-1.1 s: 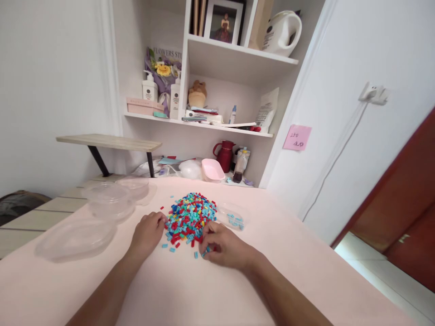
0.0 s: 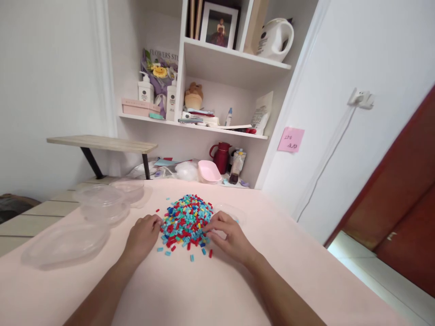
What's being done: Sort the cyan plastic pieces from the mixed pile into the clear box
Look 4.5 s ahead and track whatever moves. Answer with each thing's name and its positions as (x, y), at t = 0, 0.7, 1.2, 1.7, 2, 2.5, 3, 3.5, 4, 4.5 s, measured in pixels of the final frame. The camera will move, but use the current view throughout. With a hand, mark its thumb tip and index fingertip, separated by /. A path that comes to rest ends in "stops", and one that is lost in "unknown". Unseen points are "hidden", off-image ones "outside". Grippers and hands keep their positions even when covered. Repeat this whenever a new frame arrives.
small cyan plastic piece: (192, 258) (194, 249) (238, 207) hidden hidden hidden hidden hidden hidden hidden
small cyan plastic piece: (167, 254) (167, 254) (167, 254) (167, 254) (167, 254) (184, 246) (199, 239) (209, 235) (205, 240) (204, 239)
left hand: (165, 225)/(161, 223) (162, 223)/(160, 226) (156, 222)/(162, 226) (165, 225)/(161, 222) (165, 225)/(161, 219) unknown
right hand: (210, 234)/(204, 233) (197, 247)/(194, 250) (240, 206)/(238, 205) (217, 225)/(211, 225) (210, 233)/(203, 233) (159, 257)/(158, 245) (203, 237)/(200, 243) (218, 238)/(213, 243) (208, 246)/(209, 242) (209, 245)/(207, 242)

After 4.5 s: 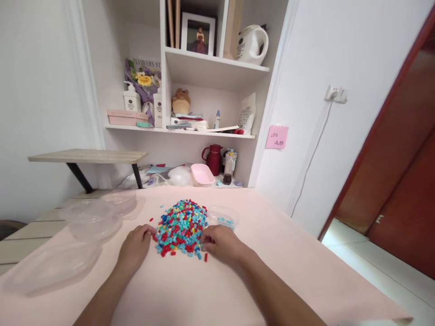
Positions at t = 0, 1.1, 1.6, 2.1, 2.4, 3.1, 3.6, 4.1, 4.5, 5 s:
small cyan plastic piece: hidden hidden hidden (196, 251) (198, 246) (226, 206) hidden hidden hidden hidden
right hand: (205, 250)/(203, 247) (231, 208)/(228, 206) (201, 252)/(192, 252) (200, 250)/(196, 252) (202, 244)/(198, 248) (230, 207)/(227, 207) (210, 234)/(204, 236) (208, 245)/(198, 246) (213, 239)/(203, 240) (213, 242)/(203, 242)

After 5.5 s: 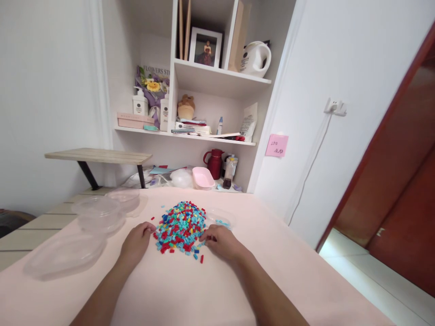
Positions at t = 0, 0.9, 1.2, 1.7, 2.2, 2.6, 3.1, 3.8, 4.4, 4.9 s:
left hand: (157, 229)/(154, 226) (157, 229)/(154, 226) (157, 229)/(154, 226) (157, 229)/(154, 226) (157, 228)/(154, 226) (157, 228)/(154, 228) (156, 227)/(153, 228) (157, 229)/(154, 226) (158, 227)/(155, 223) (126, 237)/(139, 230)
right hand: (209, 244)/(200, 243) (215, 223)/(209, 223) (205, 247)/(199, 246) (209, 234)/(203, 235) (227, 213)/(223, 211) (222, 222)/(218, 222) (221, 225)/(218, 227) (203, 250)/(194, 249) (203, 249)/(194, 248) (201, 241)/(196, 243)

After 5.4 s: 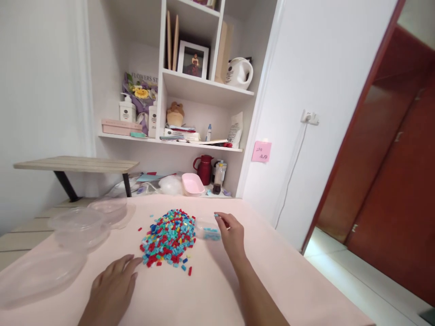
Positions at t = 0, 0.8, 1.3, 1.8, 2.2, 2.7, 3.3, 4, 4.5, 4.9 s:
right hand: (217, 219)/(213, 217) (203, 233)/(203, 245) (189, 262)/(179, 259) (189, 265)/(180, 262) (187, 266)/(181, 264) (197, 241)/(195, 240) (221, 218)/(218, 217) (189, 250)/(186, 257) (176, 280)/(174, 272) (177, 277)/(172, 277)

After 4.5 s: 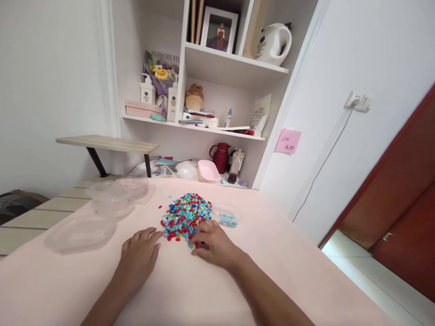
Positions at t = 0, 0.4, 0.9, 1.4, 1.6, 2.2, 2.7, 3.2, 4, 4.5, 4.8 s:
small cyan plastic piece: (190, 246) (189, 248) (187, 249) (219, 210) (236, 205) hidden hidden hidden hidden hidden hidden
right hand: (192, 254)/(191, 247) (194, 251)/(189, 251) (194, 247)/(186, 251) (221, 213)/(217, 210) (237, 205)/(233, 202) (234, 206)/(231, 204) (225, 223)/(222, 217) (226, 221)/(221, 217) (213, 229)/(206, 222) (215, 230)/(209, 228) (215, 230)/(208, 225)

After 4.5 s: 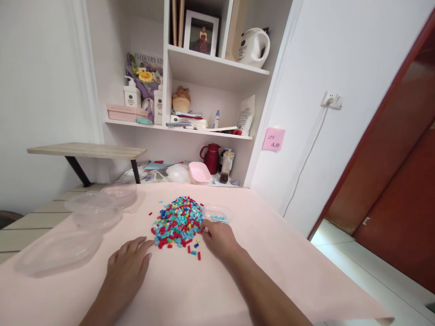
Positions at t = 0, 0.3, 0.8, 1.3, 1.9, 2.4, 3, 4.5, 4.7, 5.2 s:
small cyan plastic piece: hidden hidden hidden hidden hidden hidden hidden (201, 231) (201, 231) (226, 205)
right hand: (208, 233)/(202, 232) (208, 233)/(201, 229) (209, 235)/(202, 234) (217, 214)/(213, 213) (209, 222)/(204, 224) (212, 229)/(207, 219) (211, 234)/(204, 233) (205, 235)/(201, 233) (205, 233)/(202, 233) (228, 207)/(226, 207)

